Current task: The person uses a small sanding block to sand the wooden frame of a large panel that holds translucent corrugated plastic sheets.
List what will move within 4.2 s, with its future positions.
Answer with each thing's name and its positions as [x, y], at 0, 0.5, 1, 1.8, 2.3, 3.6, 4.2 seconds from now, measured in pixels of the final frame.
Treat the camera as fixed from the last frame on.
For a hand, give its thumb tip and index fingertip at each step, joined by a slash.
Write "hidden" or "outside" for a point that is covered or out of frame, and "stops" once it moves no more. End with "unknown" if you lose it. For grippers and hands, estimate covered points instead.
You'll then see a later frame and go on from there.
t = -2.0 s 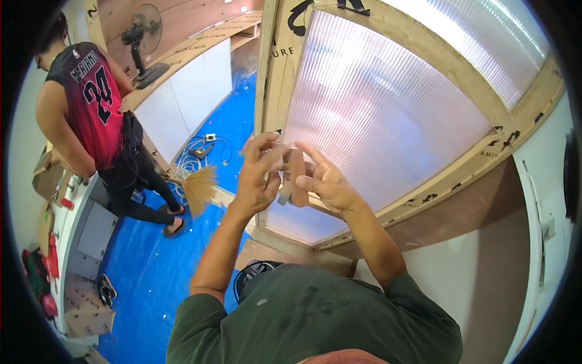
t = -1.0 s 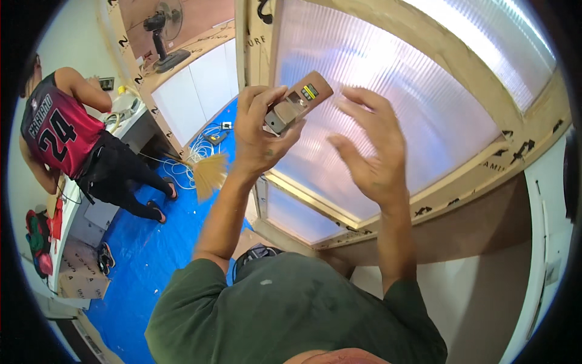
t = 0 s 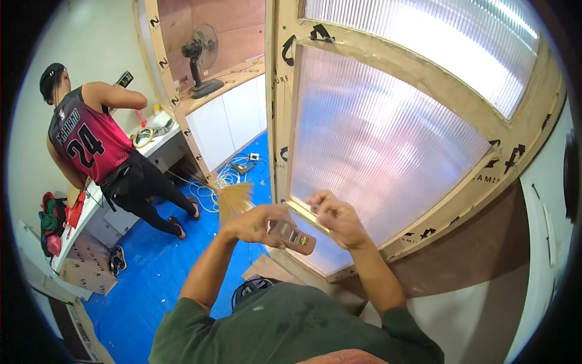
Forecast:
small wooden hand plane (sanding block): [293, 237] [269, 120] [291, 79] [291, 62] [294, 50] [294, 48] [317, 50]
left hand: [280, 246]/[292, 226] [286, 130]/[262, 108] [299, 91]/[280, 65] [299, 75]/[283, 48] [300, 67]/[290, 38] [281, 60]/[292, 34] [317, 67]/[328, 45]
right hand: [322, 227]/[322, 226] [374, 244]/[380, 241] [487, 237]/[488, 227] [479, 221]/[490, 217] [479, 223]/[491, 220] [481, 216]/[489, 211] [478, 219]/[487, 215]

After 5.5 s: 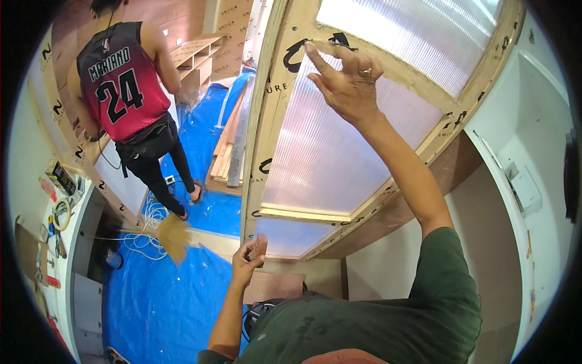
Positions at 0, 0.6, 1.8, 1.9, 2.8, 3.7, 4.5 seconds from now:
small wooden hand plane (sanding block): [259, 248] [266, 250] [262, 254] [260, 253] [276, 265] [290, 249] [284, 282]
left hand: [265, 257]/[257, 241] [271, 258]/[264, 242] [266, 262]/[260, 249] [266, 260]/[260, 248] [282, 269]/[270, 261] [288, 262]/[286, 247] [275, 288]/[286, 277]
right hand: [313, 77]/[310, 50] [327, 83]/[325, 59] [320, 173]/[322, 169] [321, 160]/[317, 153] [256, 170]/[262, 170] [303, 250]/[298, 237] [296, 293]/[295, 288]

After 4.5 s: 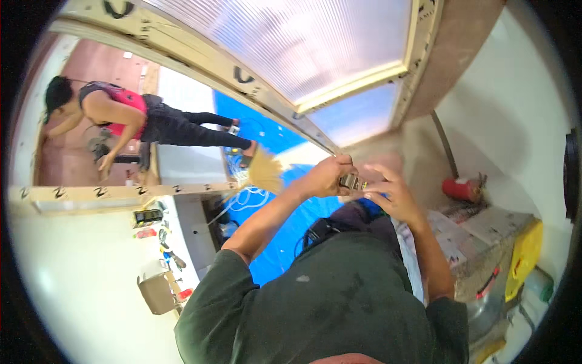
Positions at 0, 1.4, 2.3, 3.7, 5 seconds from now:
small wooden hand plane (sanding block): [355, 183] [199, 41] [251, 78] [209, 36] [298, 153]
left hand: [349, 193]/[356, 174] [185, 45]/[205, 25] [239, 78]/[257, 71] [193, 45]/[219, 25] [286, 141]/[303, 141]
right hand: [371, 193]/[369, 186] [331, 222]/[332, 220] [325, 235]/[325, 232] [323, 235]/[324, 233] [314, 254]/[314, 252]

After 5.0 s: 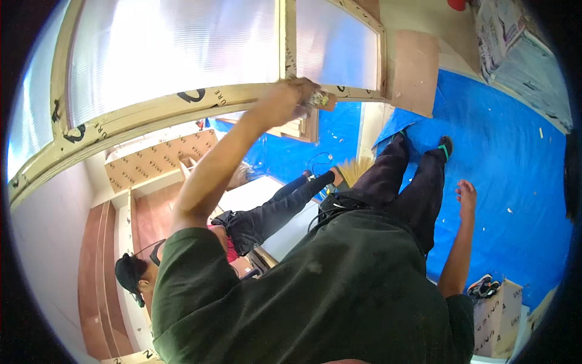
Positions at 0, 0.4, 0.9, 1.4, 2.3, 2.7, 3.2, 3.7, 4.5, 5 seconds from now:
small wooden hand plane (sanding block): [319, 99] [175, 96] [214, 85] [278, 81] [208, 90] [252, 83] [318, 98] [320, 158] [312, 144] [304, 141]
left hand: [299, 103]/[309, 86] [170, 105]/[169, 84] [209, 95]/[211, 77] [271, 86]/[276, 78] [202, 98]/[205, 80] [244, 92]/[249, 78] [306, 102]/[312, 95] [324, 169]/[315, 153] [316, 156]/[308, 141] [306, 152]/[299, 137]
right hand: [461, 183]/[459, 182] [448, 168]/[448, 167] [447, 175]/[447, 173] [454, 186]/[453, 185] [446, 173]/[446, 171] [448, 182]/[447, 180] [457, 191]/[457, 190] [265, 83]/[265, 79] [249, 78]/[250, 75] [265, 110]/[256, 77]

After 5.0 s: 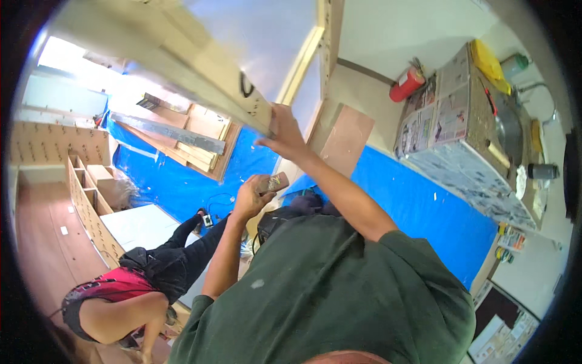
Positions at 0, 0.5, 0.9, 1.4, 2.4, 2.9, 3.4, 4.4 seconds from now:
small wooden hand plane (sanding block): [272, 184] [262, 181] [269, 74] [242, 72] [276, 117] [290, 128] [283, 184] [258, 183]
left hand: [272, 196]/[267, 179] [258, 197]/[258, 171] [246, 82]/[276, 52] [224, 80]/[250, 51] [270, 122]/[274, 111] [285, 137]/[293, 127] [288, 195]/[280, 177] [265, 190]/[259, 183]
right hand: [256, 142]/[268, 105] [259, 142]/[271, 111] [283, 136]/[258, 137] [276, 132]/[258, 126] [277, 138]/[259, 129] [284, 128]/[272, 121] [296, 142]/[291, 143] [251, 81]/[250, 82]

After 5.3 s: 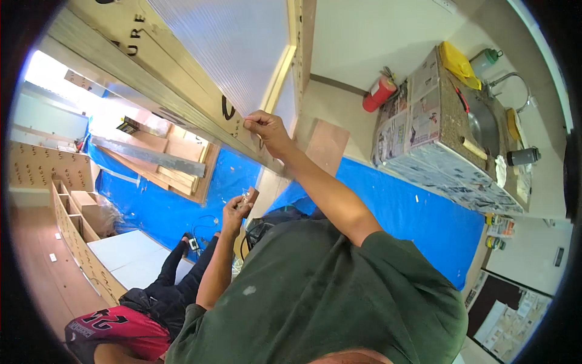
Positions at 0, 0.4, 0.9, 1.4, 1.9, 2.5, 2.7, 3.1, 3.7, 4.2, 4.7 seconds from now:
small wooden hand plane (sanding block): [247, 200] [244, 209] [242, 214] [242, 218] [241, 220] [241, 216] [248, 214] [273, 200] [322, 176] [314, 176] [304, 95]
left hand: [251, 206]/[246, 198] [247, 213]/[242, 207] [245, 217]/[240, 211] [243, 221]/[239, 215] [243, 222]/[239, 218] [243, 221]/[240, 217] [249, 219]/[246, 214] [274, 204]/[274, 205] [325, 180]/[320, 177] [317, 178]/[315, 176] [304, 107]/[301, 95]
right hand: [244, 123]/[243, 123] [266, 133]/[267, 134] [262, 133]/[265, 133] [260, 126]/[273, 117] [267, 115]/[274, 117] [257, 156]/[259, 137] [264, 167]/[258, 158] [337, 174]/[335, 174] [379, 162]/[376, 161] [356, 142]/[353, 142] [334, 146]/[332, 148]

